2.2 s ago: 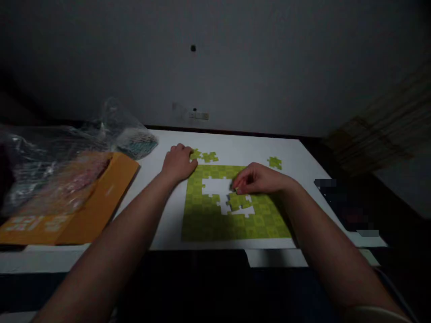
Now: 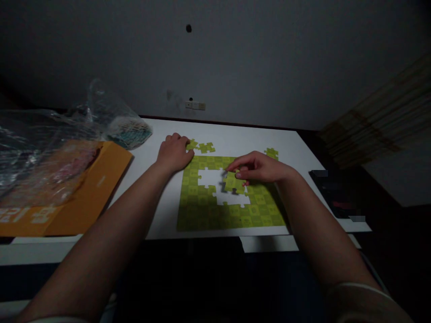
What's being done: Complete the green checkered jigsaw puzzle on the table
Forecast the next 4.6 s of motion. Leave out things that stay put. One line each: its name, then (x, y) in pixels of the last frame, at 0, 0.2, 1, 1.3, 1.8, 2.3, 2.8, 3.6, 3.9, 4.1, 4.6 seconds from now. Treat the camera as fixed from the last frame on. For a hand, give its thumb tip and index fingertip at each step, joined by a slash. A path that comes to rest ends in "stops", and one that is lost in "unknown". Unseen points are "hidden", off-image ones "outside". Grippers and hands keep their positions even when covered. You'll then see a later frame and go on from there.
green jigsaw piece: (234, 183) (243, 187) (239, 181) (239, 183) (238, 183) (240, 188) (230, 172) (225, 190) (221, 168) (235, 149) (235, 152)
right hand: (236, 180)/(225, 173) (242, 183)/(236, 180) (241, 181)/(229, 174) (241, 182)/(230, 176) (240, 182)/(230, 176) (239, 185)/(232, 179) (234, 174)/(226, 162) (228, 186)/(224, 180) (225, 171)/(224, 159) (239, 151)/(236, 140) (240, 154)/(241, 147)

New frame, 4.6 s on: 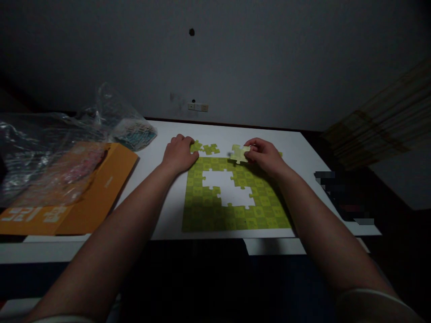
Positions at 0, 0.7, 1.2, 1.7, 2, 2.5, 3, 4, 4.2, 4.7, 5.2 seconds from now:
green jigsaw piece: (195, 145) (196, 145) (198, 143) (202, 143) (206, 147) (199, 143) (188, 144) stops
green jigsaw piece: (278, 155) (278, 155) (278, 155) (278, 155) (278, 155) (277, 152) (276, 149) (228, 169) (227, 172) stops
left hand: (197, 153)/(194, 143) (194, 153)/(197, 133) (198, 148)/(198, 137) (206, 145)/(202, 143) (209, 150)/(200, 143) (204, 145)/(200, 136) (189, 147)/(185, 136) (222, 172)/(226, 163) (219, 175)/(226, 165) (219, 178)/(226, 172) (224, 179)/(227, 169)
right hand: (244, 155)/(245, 148) (246, 147)/(247, 143) (246, 149)/(246, 144) (245, 149)/(244, 144) (245, 149)/(244, 144) (266, 144)/(260, 138) (268, 156)/(270, 145) (229, 166)/(228, 155) (227, 167)/(227, 157) (230, 170)/(226, 163) (235, 168)/(226, 165)

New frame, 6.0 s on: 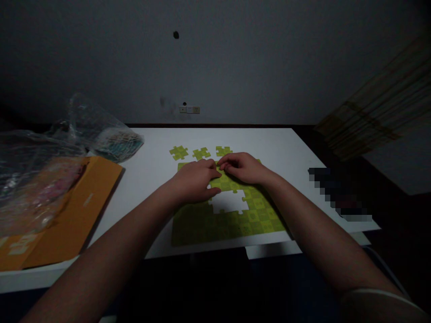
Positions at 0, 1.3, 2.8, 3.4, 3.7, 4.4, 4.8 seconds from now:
left hand: (218, 190)/(219, 177) (217, 192)/(218, 177) (209, 188)/(217, 176) (210, 186)/(217, 170) (209, 186)/(216, 170) (214, 188)/(217, 175) (216, 193)/(216, 178)
right hand: (225, 170)/(216, 167) (221, 177)/(216, 172) (221, 176)/(216, 171) (224, 167)/(216, 165) (261, 134)/(280, 105) (226, 178)/(220, 172) (223, 177)/(220, 171)

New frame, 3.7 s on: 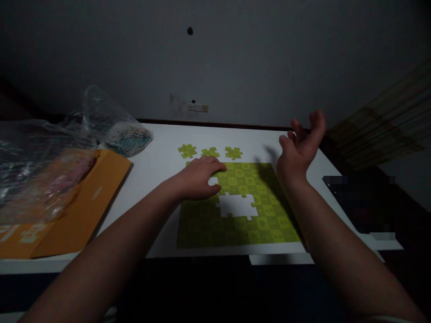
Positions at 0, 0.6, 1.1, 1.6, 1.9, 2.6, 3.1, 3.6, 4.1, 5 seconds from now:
left hand: (217, 187)/(225, 171) (222, 190)/(225, 177) (224, 195)/(224, 180) (224, 195)/(224, 180) (224, 195)/(226, 176) (224, 197)/(227, 181) (225, 197)/(230, 178) (225, 196)/(226, 177) (224, 196)/(225, 178) (229, 191)/(229, 177)
right hand: (276, 136)/(300, 107) (235, 180)/(228, 174) (232, 179)/(228, 173) (237, 169)/(231, 171) (238, 184)/(229, 172) stops

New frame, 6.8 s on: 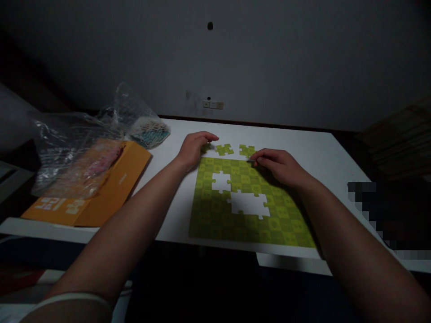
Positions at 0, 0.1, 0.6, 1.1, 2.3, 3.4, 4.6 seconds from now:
green jigsaw piece: (240, 183) (240, 183) (240, 182) (239, 178) (231, 174) (219, 183) (259, 203)
left hand: (207, 143)/(217, 141) (207, 142)/(217, 141) (214, 161)/(227, 163) (213, 163)/(226, 167) (218, 162)/(227, 163) stops
right hand: (253, 160)/(251, 162) (251, 163)/(250, 163) (240, 192)/(235, 173) (238, 177)/(241, 171) (237, 175)/(237, 168) (220, 181)/(212, 175) (258, 204)/(251, 196)

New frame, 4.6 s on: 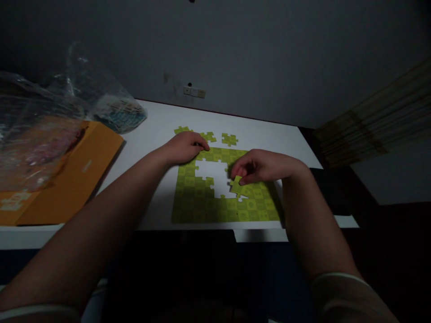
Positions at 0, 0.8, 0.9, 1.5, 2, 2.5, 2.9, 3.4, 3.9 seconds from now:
green jigsaw piece: (238, 187) (237, 189) (238, 189) (236, 164) (239, 168) (241, 182) (236, 185) (239, 189) (241, 191)
right hand: (238, 187)/(231, 181) (237, 188)/(228, 184) (237, 187)/(227, 184) (237, 162)/(231, 158) (238, 166)/(233, 158) (238, 184)/(228, 178) (230, 194)/(218, 177) (235, 193)/(217, 178) (234, 196)/(216, 179)

